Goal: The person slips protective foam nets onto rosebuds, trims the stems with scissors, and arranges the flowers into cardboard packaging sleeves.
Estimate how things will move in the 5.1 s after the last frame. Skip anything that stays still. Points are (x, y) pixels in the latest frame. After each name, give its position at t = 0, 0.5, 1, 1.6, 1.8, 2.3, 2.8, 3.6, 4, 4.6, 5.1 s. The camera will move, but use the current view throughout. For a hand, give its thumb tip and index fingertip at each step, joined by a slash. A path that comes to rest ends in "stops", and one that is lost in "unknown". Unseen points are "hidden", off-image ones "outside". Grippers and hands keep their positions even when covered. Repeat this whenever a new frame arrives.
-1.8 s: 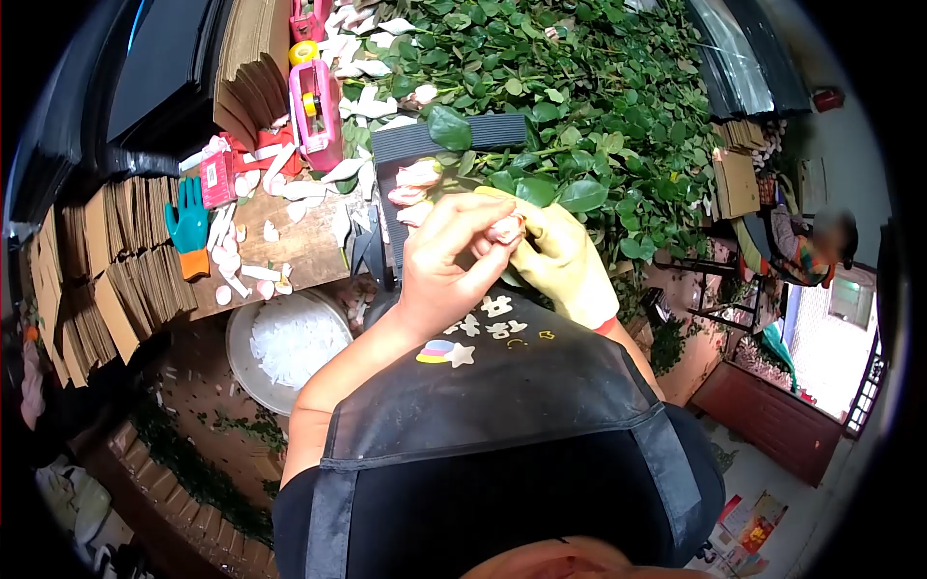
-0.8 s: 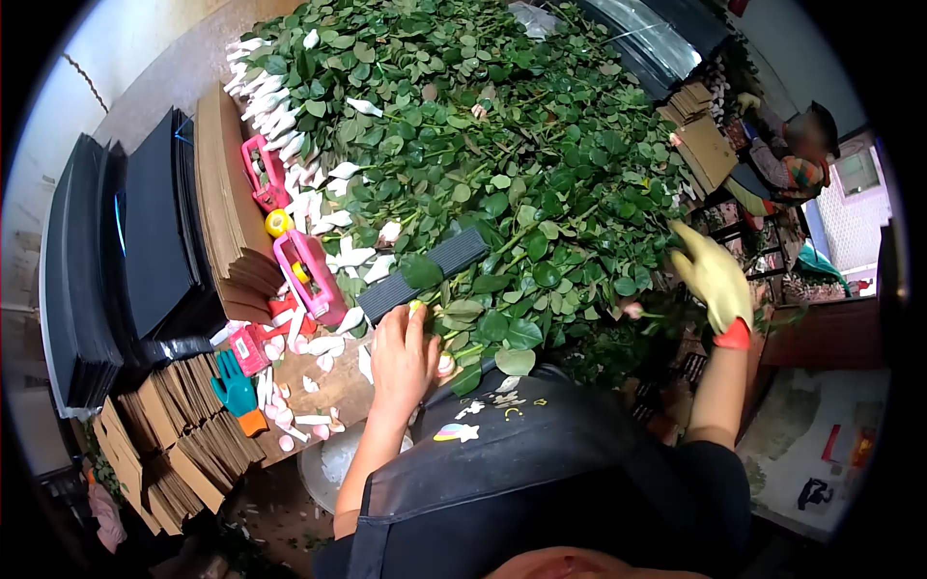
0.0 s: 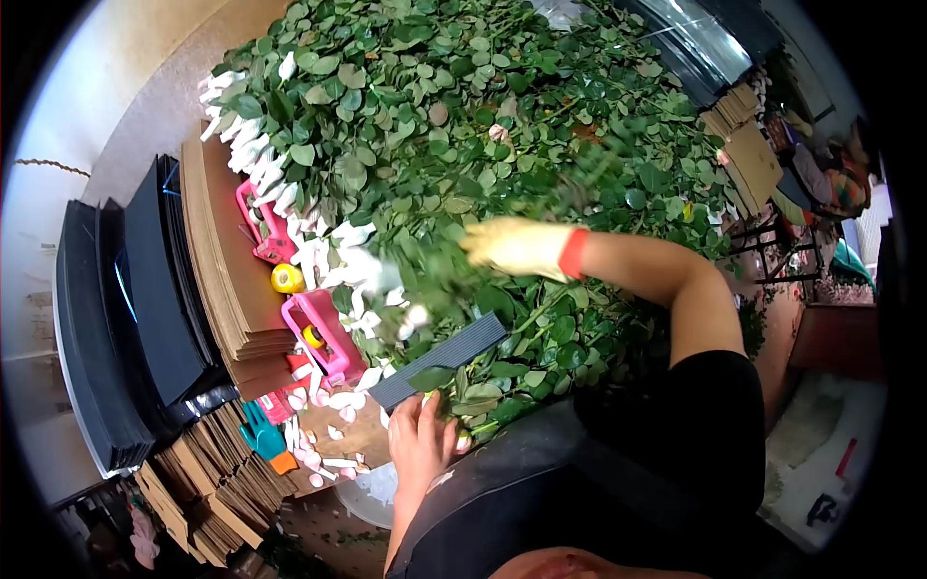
scissors with yellow and orange handles: (687, 211) (687, 211) (687, 211) (687, 211) (687, 211) (687, 211) (687, 211) (687, 211) (687, 211) (685, 189) (764, 280)
bunch of leafy roses in white nets: (442, 263) (432, 245) hidden hidden hidden hidden hidden hidden hidden hidden hidden
bunch of leafy roses in white nets: (398, 181) (393, 176) (412, 187) (381, 298) (381, 298) hidden hidden hidden hidden hidden hidden
left hand: (451, 424)/(434, 395) (452, 424)/(435, 396) (453, 424)/(435, 396) (447, 429)/(429, 405) (429, 457)/(409, 448) (388, 490)/(377, 495) (476, 498)/(465, 498) (418, 484)/(402, 482) (435, 494)/(422, 494) (476, 533)/(468, 535) (507, 497)/(473, 499)
right hand: (493, 252)/(474, 257) (476, 186)/(454, 172) (469, 160)/(437, 147) (484, 352)/(450, 327) (451, 417)/(416, 400) (395, 494)/(356, 502) (420, 509)/(385, 519) (646, 428)/(641, 413) (726, 234)/(719, 232) (679, 188)/(683, 188) (763, 264)/(747, 254)

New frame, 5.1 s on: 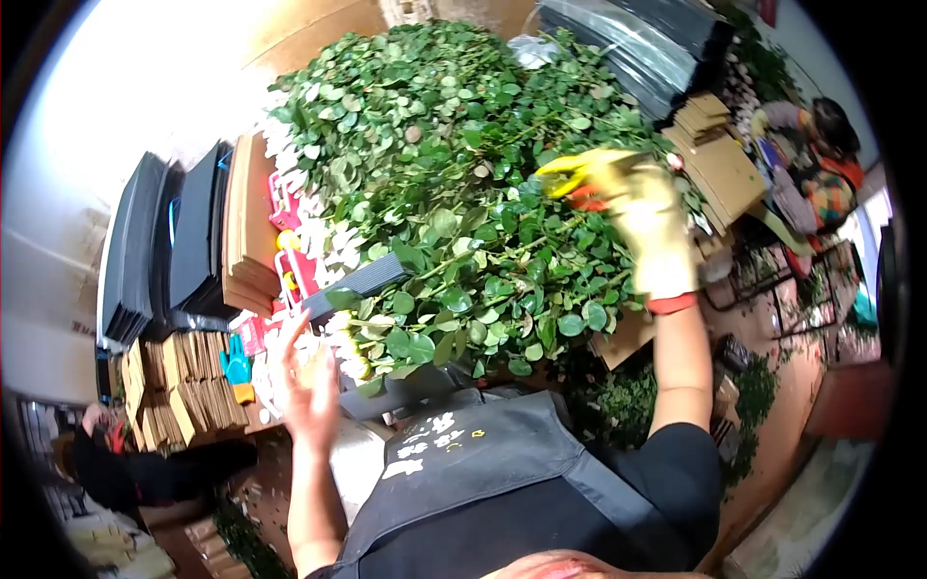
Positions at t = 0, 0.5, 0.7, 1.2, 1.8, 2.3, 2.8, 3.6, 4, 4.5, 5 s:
scissors with yellow and orange handles: (591, 177) (281, 386) (251, 392) (309, 404) (238, 396) (224, 302) (334, 130) (281, 155) (254, 311) (281, 415) (272, 406)
pink rose with leafy stem: hidden hidden hidden hidden hidden hidden hidden hidden (334, 139) (360, 136) (351, 148)
left hand: (334, 354)/(296, 319) (213, 303)/(238, 335) (202, 305)/(226, 323) (293, 390)/(298, 392) (223, 376)/(241, 386) (242, 291)/(263, 297) (292, 285)/(290, 272) (308, 270)/(296, 252) (266, 332)/(263, 335) (271, 416)/(273, 415) (262, 398)/(262, 407)
right hand: (591, 166)/(580, 166) (324, 348)/(319, 349) (301, 377)/(307, 380) (354, 347)/(352, 337) (299, 353)/(298, 345) (320, 346)/(322, 320) (389, 149)/(401, 137) (335, 187)/(338, 171) (350, 123)/(334, 109) (406, 117)/(396, 111) (406, 135)/(386, 115)

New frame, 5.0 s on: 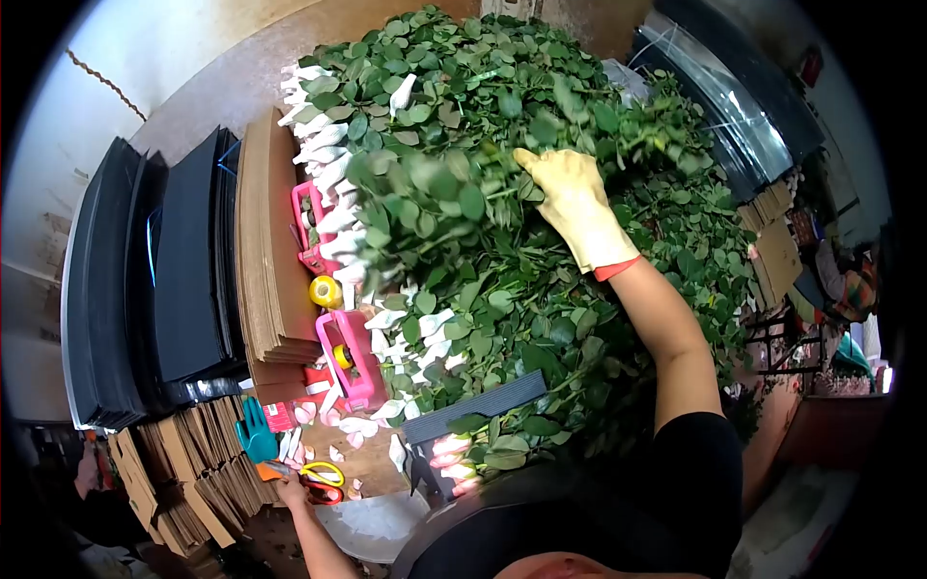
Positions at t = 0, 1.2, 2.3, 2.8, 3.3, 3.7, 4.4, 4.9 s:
pink rose with leafy stem: (456, 191) (401, 213) (522, 438) (516, 472) (535, 440) (533, 398) (488, 419) (488, 419)
white foam net sleeve: hidden (280, 264) (443, 463) (436, 528) (424, 542) (379, 530) hidden hidden
left hand: (290, 467)/(291, 476) (331, 480)/(311, 468) (379, 526)/(395, 502) (414, 534)/(421, 534) (388, 550)/(406, 558) (339, 521)/(353, 525) (408, 503)/(405, 491) (443, 470)/(439, 447)
right hand: (544, 194)/(525, 159) (506, 188)/(487, 183) (607, 449)/(603, 425) (610, 451)/(608, 428) (618, 450)/(618, 426) (625, 402)/(621, 382) (530, 480)/(525, 462) (496, 489)/(499, 486)

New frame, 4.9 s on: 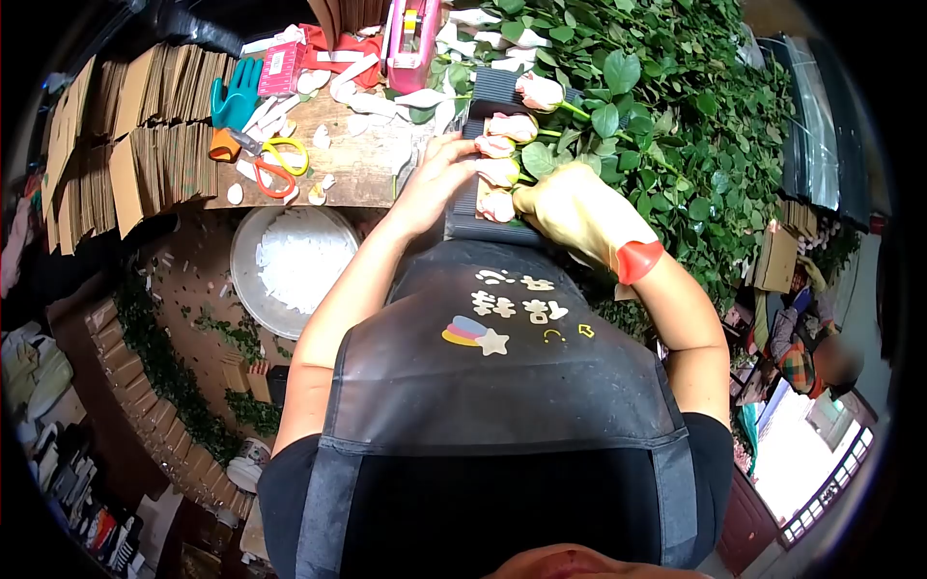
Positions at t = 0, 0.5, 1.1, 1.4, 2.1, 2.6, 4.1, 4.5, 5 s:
pink rose with leafy stem: (579, 113) (579, 113) (579, 113) (579, 113) (579, 113) (579, 113) (574, 118) (533, 129) (514, 131)
pink rose with leafy stem: (513, 127) (513, 127) (513, 127) (513, 127) (513, 127) (512, 131) (499, 137) stops
left hand: (472, 168)/(476, 147) (493, 185)/(478, 145) (505, 219)/(477, 138) (508, 198)/(477, 134) (506, 194)/(493, 143) (508, 171)/(490, 156) (508, 150)/(489, 134) (512, 155)/(495, 139) (516, 159)/(493, 143)
right hand: (535, 211)/(538, 210) (528, 208)/(538, 202) (536, 186)/(544, 179) (538, 189)/(541, 184) (532, 166)/(535, 159) (534, 146)/(547, 141) (584, 149)/(596, 120) (549, 140)/(558, 138) (529, 147)/(534, 138)

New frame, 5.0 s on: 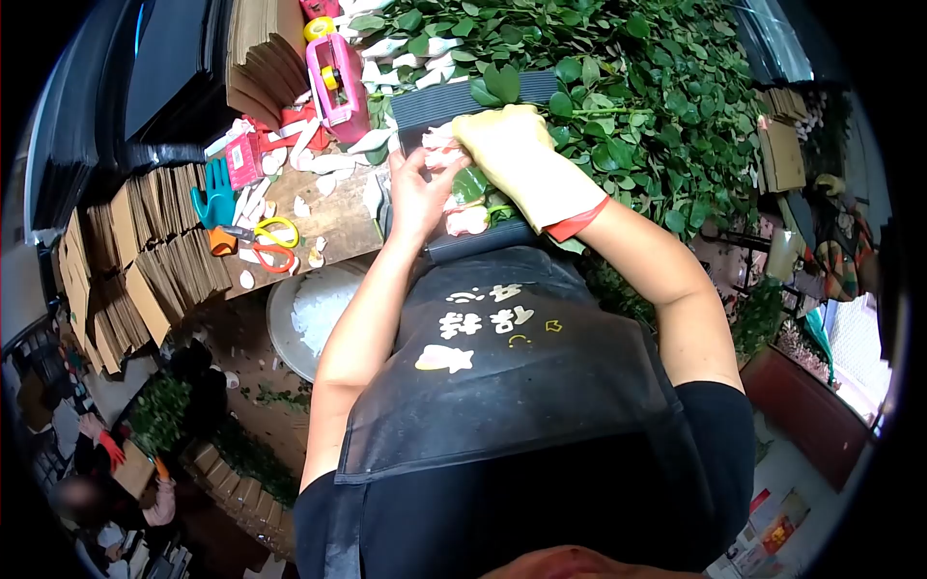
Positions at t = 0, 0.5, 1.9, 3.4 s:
left hand: (466, 164)/(442, 158) (465, 174)/(448, 150) (461, 200)/(421, 156) (356, 180)/(358, 186)
right hand: (471, 149)/(473, 138) (474, 149)/(484, 142) (471, 156)/(453, 133) (442, 205)/(425, 171)

